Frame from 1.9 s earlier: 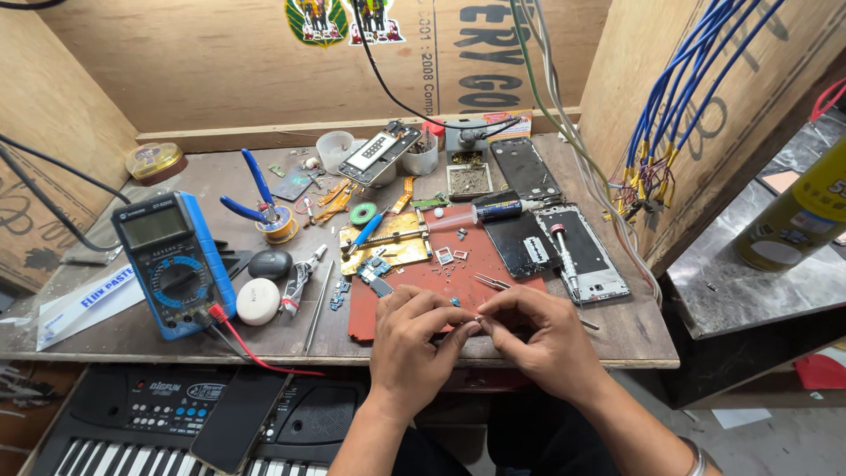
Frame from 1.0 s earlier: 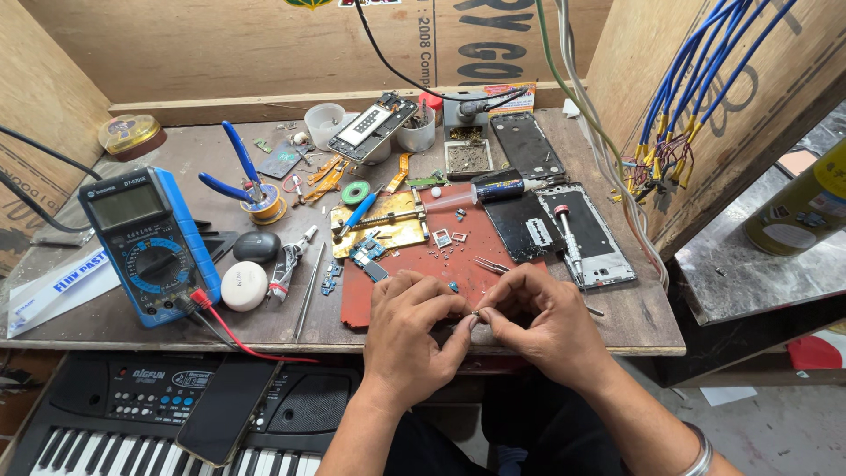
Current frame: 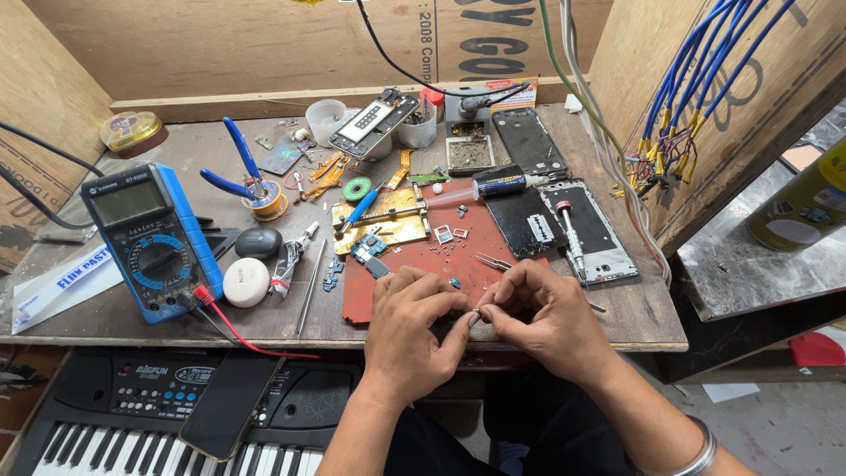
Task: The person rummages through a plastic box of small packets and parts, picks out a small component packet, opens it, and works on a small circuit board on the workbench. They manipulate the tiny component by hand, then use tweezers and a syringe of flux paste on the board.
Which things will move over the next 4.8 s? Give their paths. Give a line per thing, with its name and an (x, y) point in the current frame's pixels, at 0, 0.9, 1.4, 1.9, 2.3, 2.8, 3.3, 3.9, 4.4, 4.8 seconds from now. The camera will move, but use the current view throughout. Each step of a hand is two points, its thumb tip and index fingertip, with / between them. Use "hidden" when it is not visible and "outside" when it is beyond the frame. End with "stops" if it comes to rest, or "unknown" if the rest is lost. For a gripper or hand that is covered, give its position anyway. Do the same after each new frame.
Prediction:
right hand: (487, 314)/(498, 304) (487, 315)/(515, 315) (487, 316)/(509, 315) (487, 317)/(508, 316) (486, 316)/(508, 316) (488, 320)/(519, 323) stops

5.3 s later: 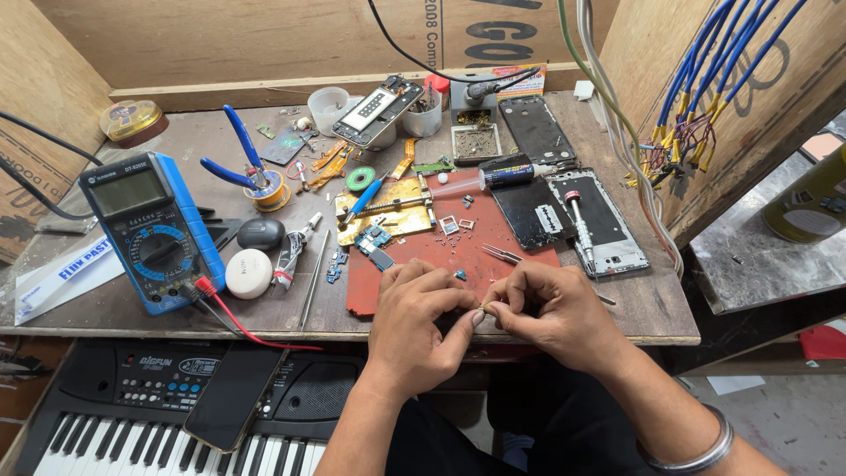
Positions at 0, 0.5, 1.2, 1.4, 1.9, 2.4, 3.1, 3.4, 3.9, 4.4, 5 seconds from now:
tiny metal component: (482, 308) (483, 308) (484, 314) (483, 309) (485, 310) (487, 307) (484, 302) (478, 296) (475, 278) (473, 289) (473, 301)
left hand: (478, 319)/(470, 311) (478, 319)/(471, 312) (479, 324)/(474, 315) (479, 321)/(472, 310) (480, 317)/(472, 308) (481, 309)/(477, 302) (479, 308)/(476, 300) (474, 302)/(469, 293) (467, 279)/(460, 279) (470, 291)/(460, 289) (470, 302)/(461, 301)
right hand: (494, 311)/(525, 315) (496, 314)/(524, 317) (497, 317)/(529, 318) (498, 313)/(524, 311) (499, 318)/(485, 304) (499, 311)/(493, 298) (497, 307)/(489, 295) (493, 307)/(478, 291) (485, 286)/(478, 276) (487, 291)/(482, 292) (488, 306)/(485, 305)

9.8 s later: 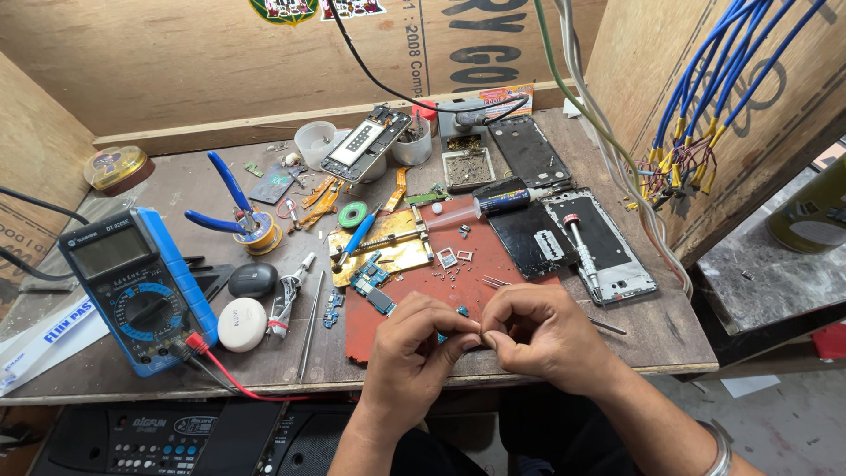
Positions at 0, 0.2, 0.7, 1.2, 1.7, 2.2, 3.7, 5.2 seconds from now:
left hand: (477, 340)/(473, 329) (475, 338)/(469, 328) (461, 324)/(457, 326) (465, 325)/(461, 329) (466, 327)/(459, 331) (466, 327)/(457, 330) (473, 325)/(461, 326) (470, 334)/(472, 316)
right hand: (492, 341)/(493, 342) (490, 340)/(489, 338) (481, 342)/(477, 320) (484, 334)/(483, 319) (480, 335)/(479, 323) (478, 337)/(476, 322) (479, 336)/(482, 327) (489, 324)/(480, 325)

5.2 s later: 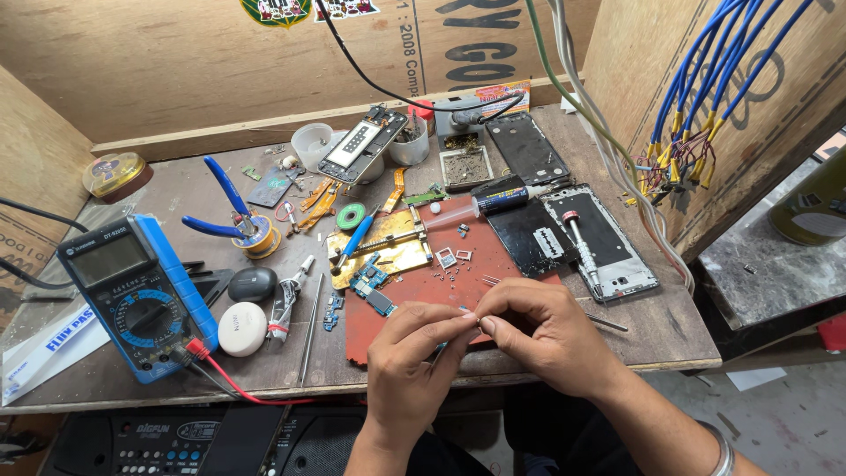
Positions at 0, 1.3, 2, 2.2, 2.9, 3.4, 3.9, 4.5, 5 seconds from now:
left hand: (471, 334)/(471, 316) (466, 331)/(464, 323) (468, 335)/(462, 331) stops

